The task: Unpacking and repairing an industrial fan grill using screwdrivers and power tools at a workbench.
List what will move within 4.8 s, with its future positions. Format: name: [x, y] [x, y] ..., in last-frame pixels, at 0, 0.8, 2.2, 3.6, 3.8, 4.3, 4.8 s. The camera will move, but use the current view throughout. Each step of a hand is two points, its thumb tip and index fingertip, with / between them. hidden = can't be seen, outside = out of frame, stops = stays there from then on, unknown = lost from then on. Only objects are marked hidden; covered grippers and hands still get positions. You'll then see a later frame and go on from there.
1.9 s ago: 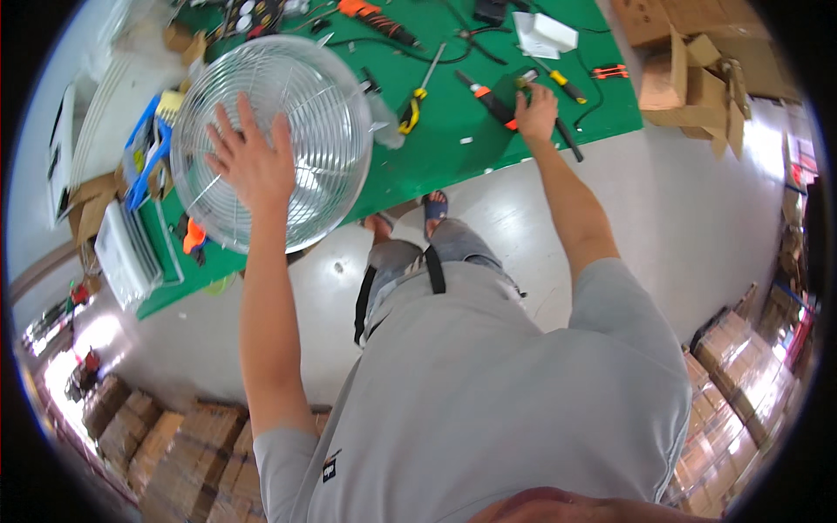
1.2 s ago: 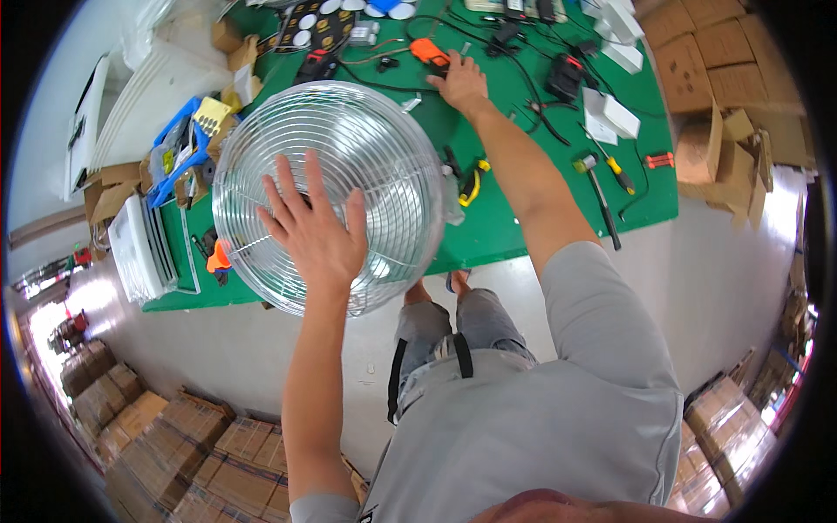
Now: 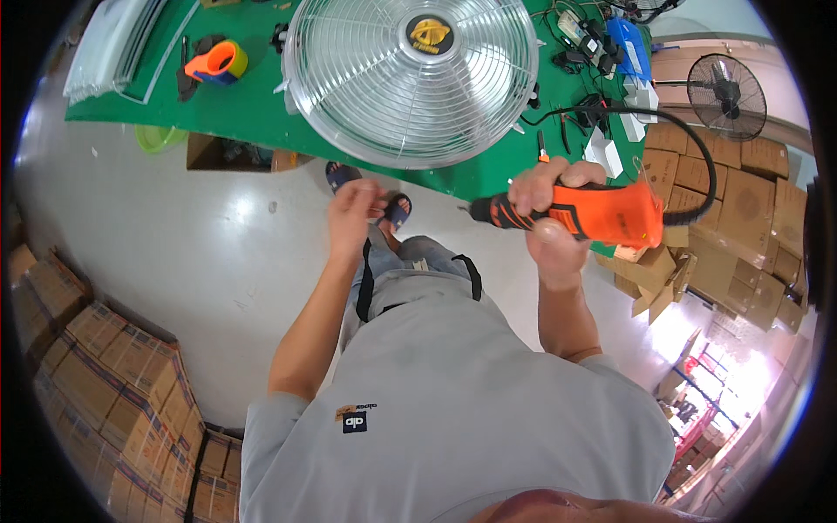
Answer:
orange corded electric screwdriver: [575, 213] [407, 210] [420, 237] [547, 194] [567, 147] [516, 137] [523, 138]
left hand: [365, 181]/[374, 181] [408, 171]/[415, 174] [408, 169]/[414, 174] [389, 167]/[401, 168] [383, 169]/[396, 168] [379, 172]/[390, 171] [378, 169]/[389, 170]
right hand: [544, 222]/[568, 177] [447, 192]/[488, 164] [424, 235]/[434, 221] [533, 187]/[562, 154] [554, 130]/[567, 124] [523, 124]/[540, 123] [407, 178]/[421, 171]

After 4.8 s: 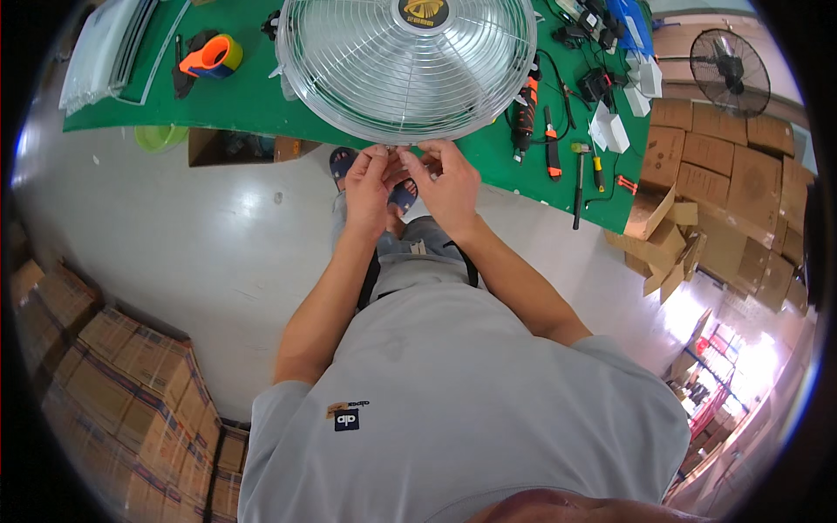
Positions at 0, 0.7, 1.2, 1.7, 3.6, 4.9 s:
round front fan grille with logo badge: [412, 31] [406, 25] [409, 25] [416, 49] [682, 22] [537, 9]
left hand: [379, 149]/[390, 150] [395, 158]/[407, 154] [394, 157]/[408, 157] [338, 119]/[339, 117] [205, 28]/[219, 32] [370, 126]/[371, 138]
right hand: [408, 156]/[423, 148] [420, 159]/[431, 158] [424, 159]/[434, 161] [489, 158]/[492, 162] unknown

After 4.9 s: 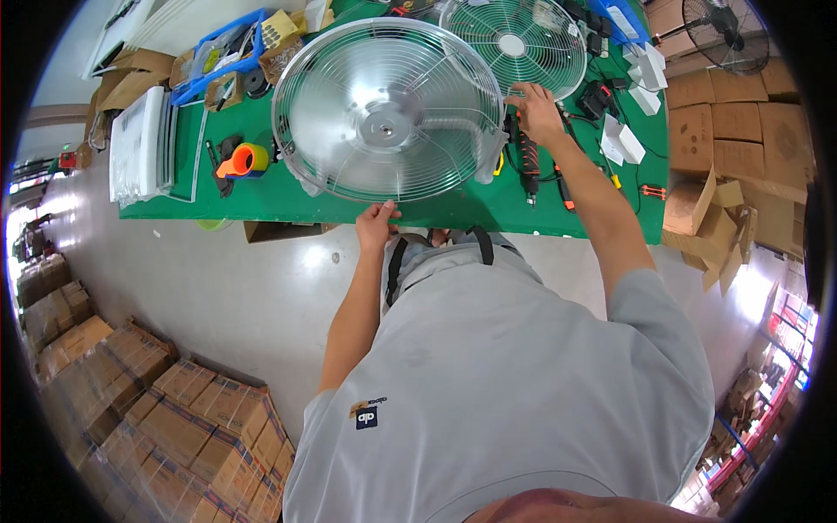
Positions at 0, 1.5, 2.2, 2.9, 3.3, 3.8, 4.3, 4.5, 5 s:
orange corded electric screwdriver: [528, 157] [530, 129] [529, 129] [533, 132] stops
chrome fan body with blades and rear grille: [388, 115] [355, 122] [355, 122] [375, 118] [385, 114] stops
left hand: [390, 199]/[395, 208] [357, 263]/[355, 264] [366, 241]/[366, 244] [369, 252]/[370, 254] [365, 296]/[365, 299] [369, 255]/[370, 258] [363, 254]/[364, 253] [352, 271]/[356, 268] [358, 249]/[358, 251]
right hand: [526, 116]/[507, 101] [533, 177]/[530, 154] [528, 172]/[530, 153] [389, 59]/[385, 70] [388, 72]/[387, 83] [492, 128]/[503, 134] [483, 163]/[503, 153] [486, 172]/[505, 163] [550, 163]/[559, 159]

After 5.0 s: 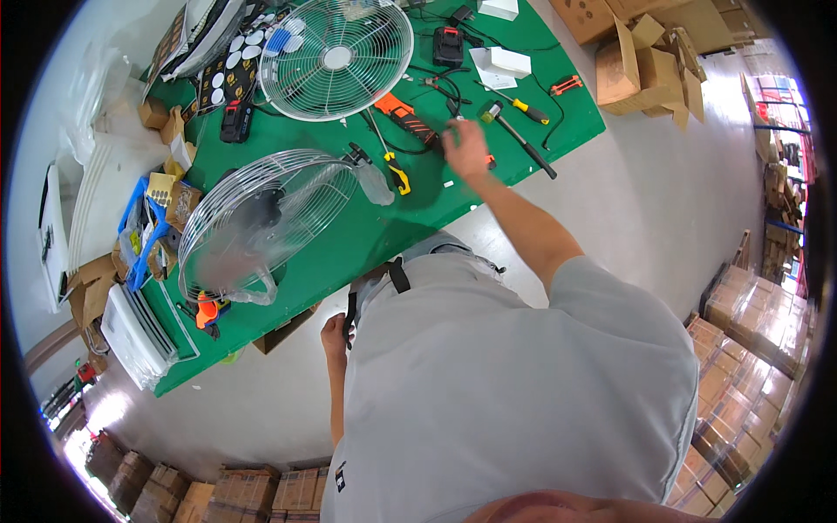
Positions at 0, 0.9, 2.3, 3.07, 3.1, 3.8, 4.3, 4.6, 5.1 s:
chrome fan body with blades and rear grille: [265, 220] [265, 220] [265, 220] [265, 220] [265, 220] [269, 208] [256, 221] [242, 222] [259, 222]
screwdriver with yellow and dark grey handle: [523, 107] [527, 101] [397, 224] [394, 227] [395, 227] [402, 224] [418, 218] [422, 214] [417, 207]
left hand: [341, 313]/[344, 313] [339, 303]/[343, 303] [339, 274]/[340, 276] [305, 256]/[334, 258] [298, 254]/[331, 256] [270, 241]/[314, 242] [305, 253]/[305, 247] [301, 265]/[277, 254] [301, 265]/[287, 257]
right hand: [448, 134]/[454, 123] [533, 109]/[542, 103] [413, 213]/[407, 193] [408, 226]/[406, 202] [409, 225]/[407, 202] [415, 225]/[415, 202] [431, 224]/[434, 201] [437, 225]/[441, 202] [431, 220]/[436, 197]

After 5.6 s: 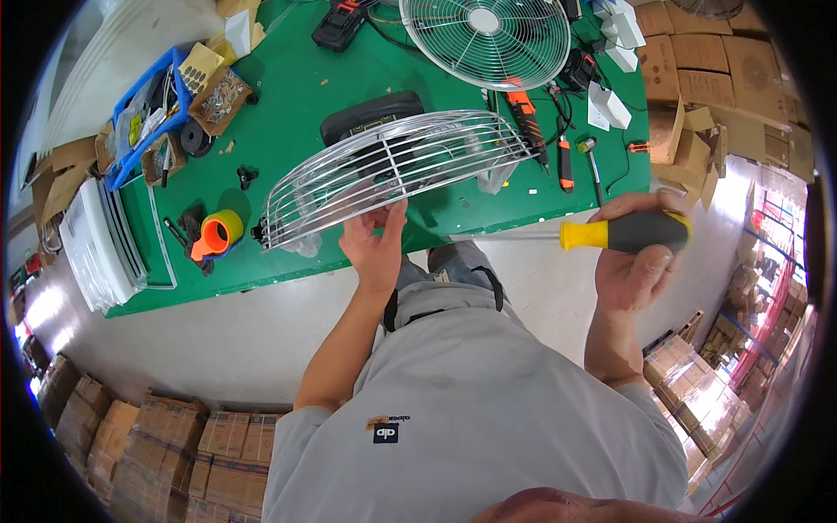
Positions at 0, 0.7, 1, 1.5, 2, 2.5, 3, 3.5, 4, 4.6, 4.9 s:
chrome fan body with blades and rear grille: [390, 167] [385, 164] [385, 162] [384, 161] [386, 162] [366, 151] [386, 145] [389, 144] [381, 144] [368, 141] [370, 141]
screwdriver with yellow and dark grey handle: [608, 234] [453, 217] [453, 217] [451, 214] [453, 215] [447, 208] [414, 200] [381, 192] [349, 186] [367, 189] [346, 193]
left hand: [400, 205]/[375, 218] [397, 195]/[387, 188] [398, 192]/[390, 192] [399, 190]/[391, 194] [399, 192]/[391, 193] [385, 191]/[381, 196] [354, 176]/[348, 173] [360, 170]/[355, 176] [360, 166]/[350, 175] [344, 159]/[336, 165] [352, 160]/[343, 169]
right hand: [636, 240]/[652, 188] [423, 244]/[460, 181] [426, 234]/[465, 177] [429, 230]/[462, 172] [435, 228]/[469, 174] [401, 224]/[404, 185] [352, 230]/[327, 184] [326, 215]/[309, 166] [342, 214]/[322, 169] [344, 236]/[341, 214] [338, 218]/[335, 187]

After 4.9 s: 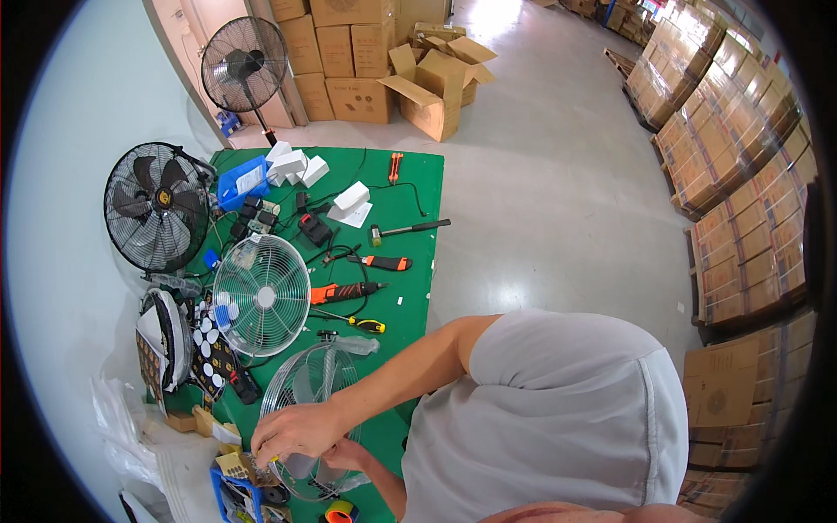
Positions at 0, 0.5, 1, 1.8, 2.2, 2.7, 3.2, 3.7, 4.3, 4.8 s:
screwdriver with yellow and dark grey handle: [276, 458] [273, 452] [277, 447] [284, 437] [279, 438] [285, 435] [283, 439] [287, 445] [280, 438] [290, 439]
right hand: [288, 465]/[267, 460] [289, 465]/[265, 459] [292, 464]/[268, 460] [290, 443]/[262, 444] [286, 434]/[262, 448] [285, 429]/[265, 446] [289, 441]/[275, 457] [292, 443]/[266, 452] stops

